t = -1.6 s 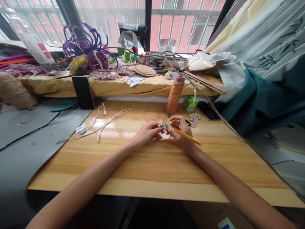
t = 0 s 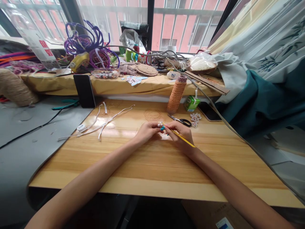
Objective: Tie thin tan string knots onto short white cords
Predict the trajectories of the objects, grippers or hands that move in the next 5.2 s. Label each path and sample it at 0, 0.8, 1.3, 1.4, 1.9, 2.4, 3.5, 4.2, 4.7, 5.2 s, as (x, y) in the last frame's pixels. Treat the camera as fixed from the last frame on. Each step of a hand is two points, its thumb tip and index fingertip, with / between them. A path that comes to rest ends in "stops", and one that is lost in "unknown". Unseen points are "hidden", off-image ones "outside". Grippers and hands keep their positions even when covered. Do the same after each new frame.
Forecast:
yellow tweezers: (182, 137) (180, 141) (179, 141) (188, 141) (178, 131) (178, 130) (178, 131) (178, 132) (191, 128) (184, 123)
small knotted white cord piece: (161, 125) (160, 125) (160, 125) (158, 123) (161, 124) (162, 125) (162, 123) (160, 125) (159, 131) (164, 136)
left hand: (164, 129)/(166, 131) (164, 129)/(165, 129) (163, 129)/(163, 130) (163, 126)/(163, 127) (164, 127)/(163, 126) (161, 123)/(161, 123) (160, 122)/(159, 122) (159, 120)/(158, 125) (159, 127)/(159, 131) (164, 138)/(167, 140)
right hand: (166, 129)/(164, 130) (165, 131)/(163, 132) (163, 132)/(163, 132) (169, 127)/(168, 125) (165, 125)/(162, 127) (164, 124)/(162, 129) (164, 126)/(161, 126) (163, 127)/(161, 130) (176, 115)/(167, 118) (167, 124)/(169, 130)

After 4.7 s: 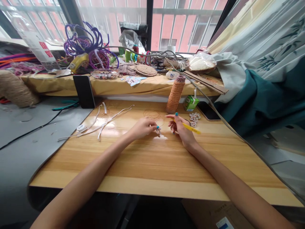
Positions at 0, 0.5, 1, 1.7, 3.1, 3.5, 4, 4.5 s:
yellow tweezers: (189, 128) (182, 123) (181, 125) stops
small knotted white cord piece: (158, 130) (163, 136) stops
left hand: (158, 127)/(158, 131) (163, 137)/(166, 140) (161, 136)/(165, 140) (161, 137)/(165, 140) (160, 137)/(165, 140) (161, 138)/(164, 141) (161, 138)/(166, 140) (164, 140)/(164, 139)
right hand: (174, 115)/(166, 118) (166, 124)/(168, 130) (166, 126)/(167, 131) stops

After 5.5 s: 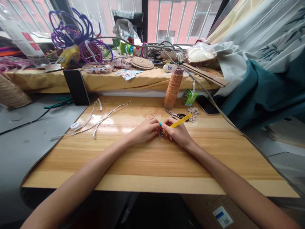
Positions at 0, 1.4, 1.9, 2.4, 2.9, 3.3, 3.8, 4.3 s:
yellow tweezers: (179, 122) (180, 121) (179, 119) (177, 116) (180, 118) (180, 120) (183, 127) (184, 125)

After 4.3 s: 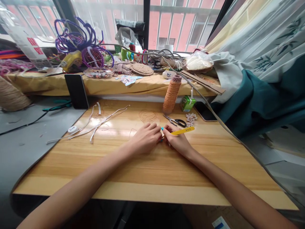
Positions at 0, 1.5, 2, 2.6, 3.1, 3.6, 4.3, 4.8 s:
yellow tweezers: (181, 132) (189, 130) (201, 119) (215, 161) (243, 173) stops
white cord: (96, 126) (96, 126) (96, 126) (80, 130) (119, 135) (170, 140) (146, 123) (143, 121)
left hand: (161, 139)/(158, 137) (149, 117)/(152, 119) (138, 114)/(139, 114) (109, 118)/(107, 116) (159, 151)/(163, 144) (160, 132)/(160, 128) (128, 113)/(129, 116) (118, 109)/(120, 112)
right hand: (163, 129)/(164, 134) (174, 120)/(171, 122) (195, 112)/(198, 113) (220, 150)/(213, 137) (192, 172)/(189, 152) (160, 129)/(156, 123) (165, 132)/(166, 136) (172, 134)/(174, 139)

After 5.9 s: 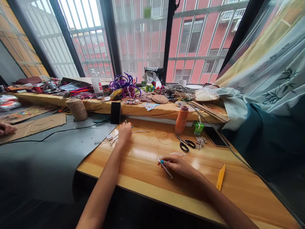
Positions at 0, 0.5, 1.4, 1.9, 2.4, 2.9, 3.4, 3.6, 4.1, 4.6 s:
white cord: (163, 165) (153, 159) (160, 145) (161, 150) (164, 146) (163, 151) (164, 155) (164, 156) (165, 154) (164, 157)
left hand: (130, 127)/(131, 127) (148, 133)/(145, 135) (163, 137)/(165, 140) (164, 139)/(165, 142) (164, 137)/(167, 142) (166, 143)/(169, 141) (169, 147)/(170, 146) (169, 148)/(169, 148) (167, 142)/(165, 144) (169, 144)/(170, 143)
right hand: (161, 161)/(158, 165) (170, 151)/(166, 150) (166, 148)/(161, 148) (166, 148)/(160, 148) (167, 147)/(163, 149) (168, 146)/(165, 148) (168, 147)/(165, 151) (167, 148)/(164, 152) (168, 147)/(161, 149) (168, 144)/(164, 146)

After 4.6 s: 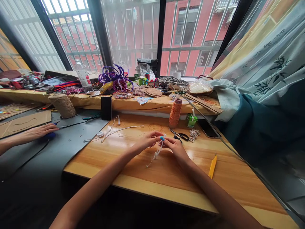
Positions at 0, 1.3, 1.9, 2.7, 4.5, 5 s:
white cord: (158, 151) (160, 147) (161, 147) (161, 148) (161, 148) (161, 139)
left hand: (162, 138)/(164, 137) (158, 137)/(160, 136) (158, 138)/(159, 135) (131, 105)/(126, 99) (183, 167)/(181, 163) (160, 139)/(157, 140)
right hand: (161, 139)/(157, 141) (190, 132)/(192, 132) (190, 131)/(192, 133) (188, 130)/(191, 132) (127, 82)/(135, 85) (164, 136)/(170, 145)

